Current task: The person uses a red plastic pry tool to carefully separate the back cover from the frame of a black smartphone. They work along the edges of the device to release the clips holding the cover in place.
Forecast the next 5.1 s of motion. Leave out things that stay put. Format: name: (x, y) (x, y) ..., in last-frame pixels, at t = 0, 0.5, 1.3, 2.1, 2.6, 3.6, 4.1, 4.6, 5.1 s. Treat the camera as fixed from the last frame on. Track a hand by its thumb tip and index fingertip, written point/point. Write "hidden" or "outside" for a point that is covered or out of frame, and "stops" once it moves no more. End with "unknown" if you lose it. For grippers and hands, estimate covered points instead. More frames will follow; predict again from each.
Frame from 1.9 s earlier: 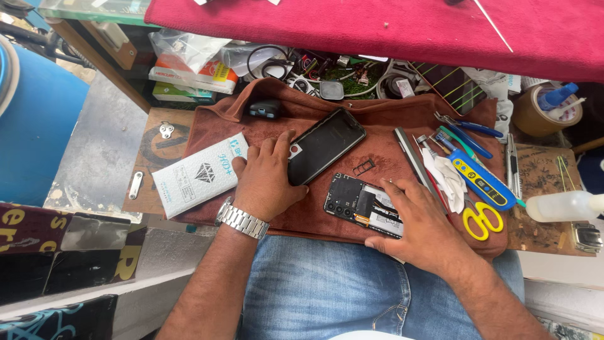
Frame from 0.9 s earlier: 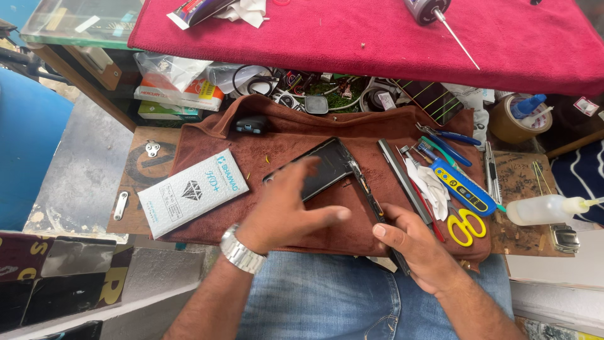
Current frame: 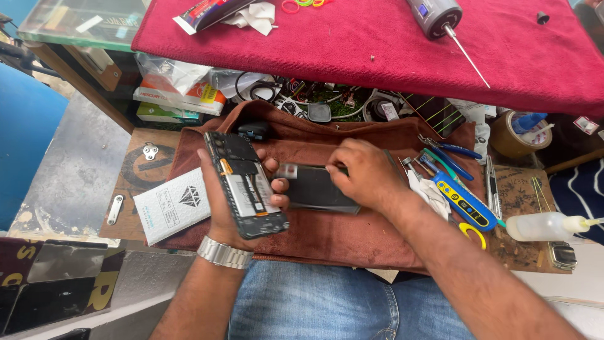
black smartphone body with exposed battery: (245, 184) (250, 185) (277, 188) (315, 205) (315, 209) (301, 208) stops
black phone back cover with camera cutouts: (319, 188) (304, 237) stops
small black SIM tray: hidden (362, 201) hidden (375, 195) stops
left hand: (197, 151)/(259, 154) (222, 147)/(267, 162) (282, 203)/(277, 165) (306, 239)/(308, 170) (307, 245)/(309, 174) (295, 241)/(301, 174) stops
right hand: (330, 169)/(335, 166) (353, 204)/(364, 198) (333, 202)/(346, 207) (363, 225)/(363, 217) (338, 238)/(330, 232) (326, 243)/(319, 239) (326, 241)/(314, 242) (332, 243)/(316, 242) (321, 253)/(316, 242)

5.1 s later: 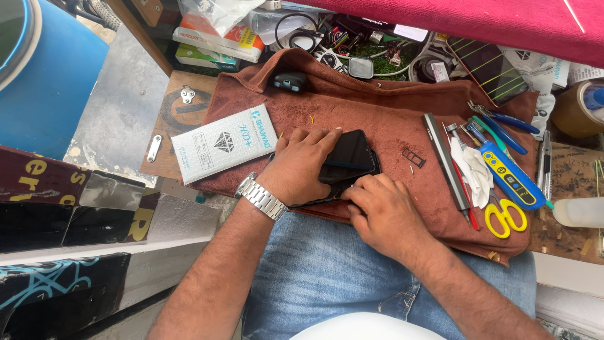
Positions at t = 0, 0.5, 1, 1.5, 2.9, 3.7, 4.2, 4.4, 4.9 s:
black smartphone body with exposed battery: (335, 159) (333, 161) (333, 160) (335, 156) (319, 162) (331, 161) stops
left hand: (324, 193)/(337, 127) (323, 194)/(337, 129) (323, 193)/(336, 128) (332, 201)/(346, 165) (335, 211)/(343, 195) (323, 192)/(314, 132) (326, 194)/(314, 134) stops
right hand: (352, 209)/(347, 198) (345, 210)/(346, 201) (350, 212)/(346, 204) (369, 206)/(350, 199) (372, 193)/(372, 188) (355, 191)/(353, 184) (355, 191)/(355, 186) (356, 191)/(356, 186) (353, 195)/(353, 189)

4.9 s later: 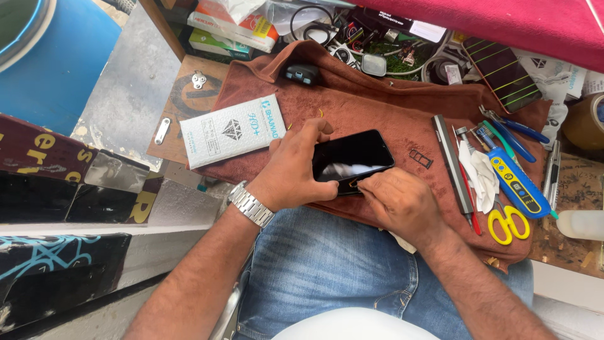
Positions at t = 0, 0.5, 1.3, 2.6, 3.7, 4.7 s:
black smartphone body with exposed battery: (344, 158) (337, 159) (335, 156) (329, 151) (339, 156) (329, 158)
left hand: (332, 188)/(328, 130) (326, 191)/(332, 137) (328, 189)/(333, 136) (342, 201)/(341, 196) (343, 196)/(353, 186) (339, 202)/(347, 194)
right hand: (362, 191)/(362, 185) (364, 199)/(354, 192) (370, 199)/(353, 196) (389, 193)/(378, 186) (405, 176)/(403, 166) (387, 178)/(384, 176)

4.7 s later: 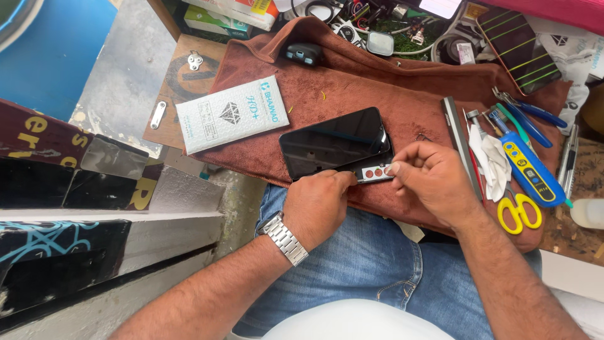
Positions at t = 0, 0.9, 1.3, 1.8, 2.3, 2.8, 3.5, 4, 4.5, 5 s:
right hand: (394, 167)/(391, 165) (369, 183)/(368, 178) (364, 188)/(366, 183) (364, 190)/(364, 182) (363, 188)/(366, 184) (360, 186)/(368, 187) (363, 185)/(373, 185) (363, 184)/(369, 178) (362, 182)/(373, 180) (366, 180)/(377, 178)

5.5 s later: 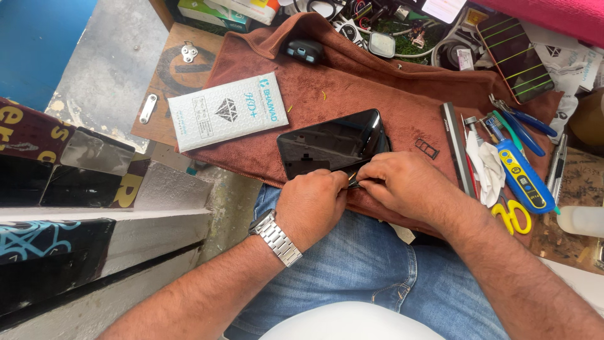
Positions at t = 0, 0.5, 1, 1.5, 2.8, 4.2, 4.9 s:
black smartphone body with exposed battery: (329, 144) (329, 144) (343, 141) (340, 143) (339, 151) stops
left hand: (344, 190)/(341, 189) (345, 190)/(341, 189) (329, 178)/(322, 134) (331, 172)/(317, 120) (332, 183)/(324, 129) (335, 187)/(327, 133) (335, 186)/(327, 135)
right hand: (365, 186)/(362, 179) (363, 185)/(362, 178) (405, 180)/(406, 171) (363, 175)/(358, 168) (364, 197)/(359, 181) (368, 195)/(361, 186) (370, 199)/(356, 188)

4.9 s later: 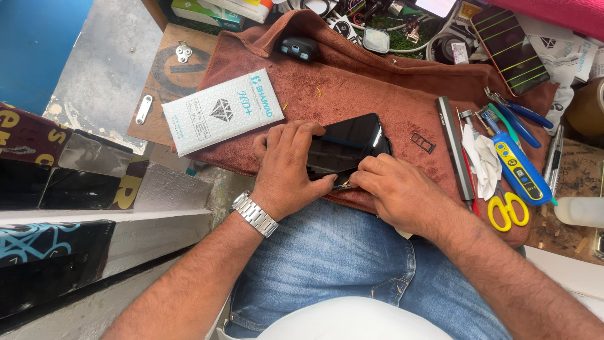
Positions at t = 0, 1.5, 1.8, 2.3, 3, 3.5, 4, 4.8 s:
left hand: (331, 180)/(321, 130) (337, 192)/(344, 188) (339, 193)/(344, 187) (341, 193)/(344, 190) (344, 197)/(346, 187) (347, 196)/(347, 183) (348, 197)/(347, 183) (338, 199)/(334, 187)
right hand: (366, 193)/(353, 182) (404, 170)/(405, 163) (407, 164)/(405, 151) (360, 183)/(354, 177) (359, 189)/(360, 172) (353, 192)/(360, 174) (353, 189)/(356, 176) (352, 188)/(353, 182)

